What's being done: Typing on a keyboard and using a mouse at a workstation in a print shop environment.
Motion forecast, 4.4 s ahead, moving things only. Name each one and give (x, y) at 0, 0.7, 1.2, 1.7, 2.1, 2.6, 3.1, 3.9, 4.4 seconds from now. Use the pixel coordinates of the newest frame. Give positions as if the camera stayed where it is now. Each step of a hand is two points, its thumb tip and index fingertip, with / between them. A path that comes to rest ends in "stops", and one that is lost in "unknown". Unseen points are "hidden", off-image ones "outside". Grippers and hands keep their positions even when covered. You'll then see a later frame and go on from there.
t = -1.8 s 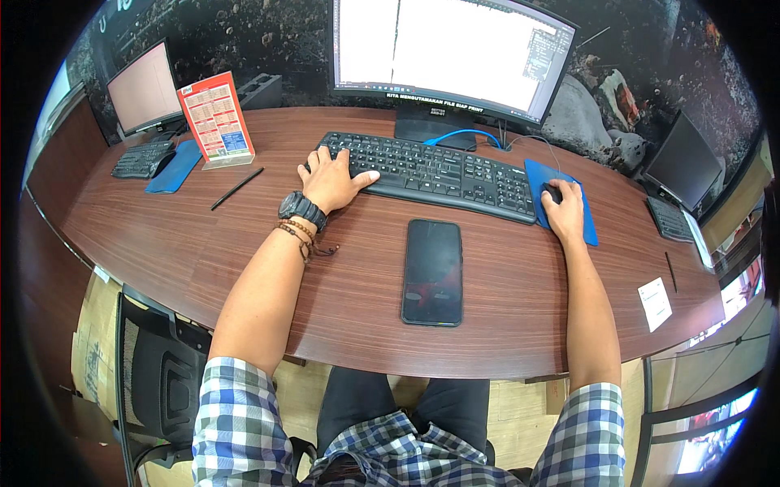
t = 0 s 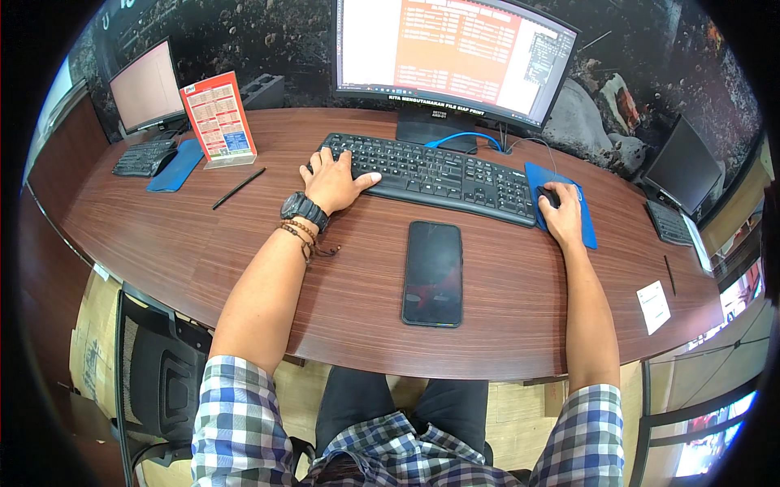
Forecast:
right hand: (544, 199)/(548, 187) (544, 198)/(548, 187) (544, 198)/(549, 187) (506, 182)/(503, 173) (415, 164)/(409, 156) (420, 168)/(409, 167) (419, 170)/(401, 170) (408, 177)/(406, 172) (427, 166)/(421, 161)

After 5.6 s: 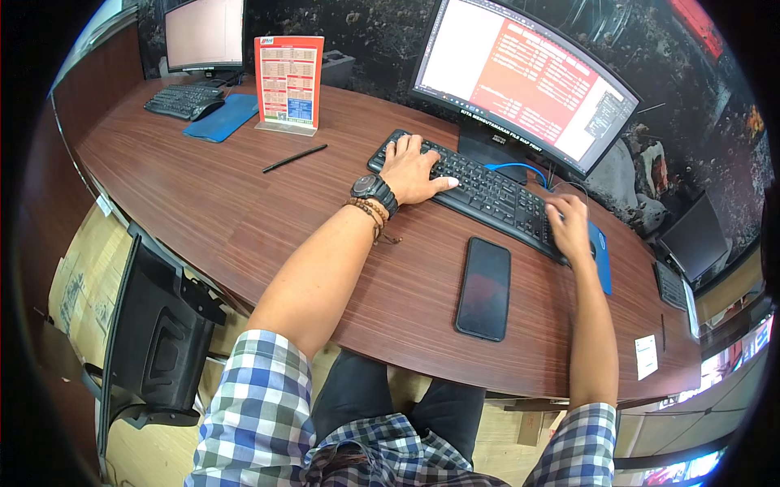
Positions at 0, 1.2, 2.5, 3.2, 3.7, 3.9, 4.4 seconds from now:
left hand: (454, 185)/(435, 161) (431, 184)/(396, 145) unknown
right hand: (549, 208)/(548, 202) (575, 240)/(580, 228) stops

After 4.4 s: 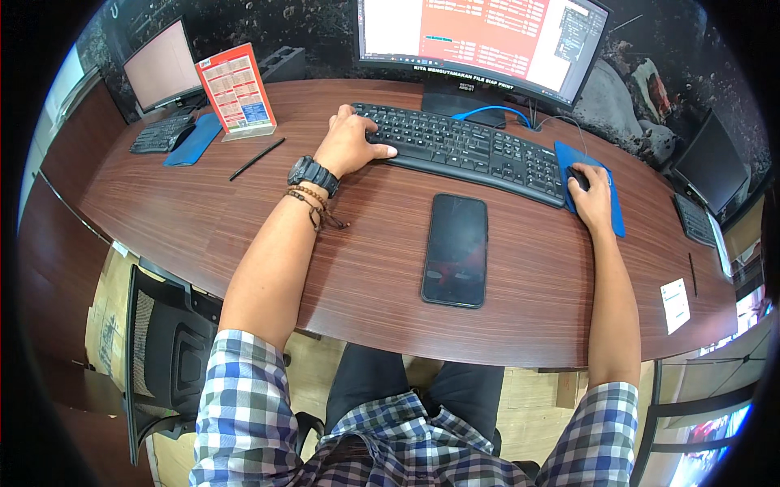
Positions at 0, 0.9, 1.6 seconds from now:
right hand: (573, 180)/(577, 166) (500, 159)/(502, 149) (575, 172)/(580, 164)

